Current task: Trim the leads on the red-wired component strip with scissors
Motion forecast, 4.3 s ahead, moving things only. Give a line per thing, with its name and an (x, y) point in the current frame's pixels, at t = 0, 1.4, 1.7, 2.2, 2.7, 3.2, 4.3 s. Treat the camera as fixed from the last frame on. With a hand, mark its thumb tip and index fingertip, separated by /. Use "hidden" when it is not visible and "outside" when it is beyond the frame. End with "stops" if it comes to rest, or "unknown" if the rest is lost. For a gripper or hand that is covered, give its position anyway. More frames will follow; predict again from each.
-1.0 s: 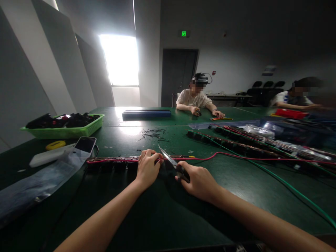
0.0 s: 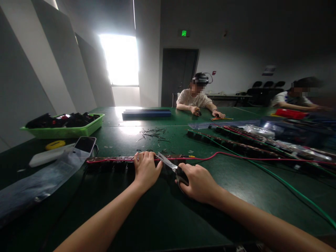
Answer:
black-handled metal scissors: (174, 167) (175, 167) (175, 167) (175, 167) (175, 167) (175, 167) (179, 162)
right hand: (179, 181)/(180, 170) (180, 180)/(181, 171) (180, 179)/(181, 171) (180, 179)/(180, 171) (180, 179)/(180, 170) (181, 179)/(180, 169) (180, 172)/(180, 165)

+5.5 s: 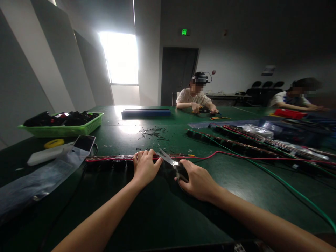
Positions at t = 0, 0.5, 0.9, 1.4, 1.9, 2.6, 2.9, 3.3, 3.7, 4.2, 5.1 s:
right hand: (179, 177)/(178, 164) (180, 177)/(178, 166) (180, 177)/(178, 165) (180, 177)/(178, 166) (181, 177)/(178, 167) (180, 176)/(179, 168) (181, 170)/(180, 161) (182, 174)/(180, 165) (179, 173)/(181, 166) (178, 177)/(180, 167) (180, 177)/(179, 167)

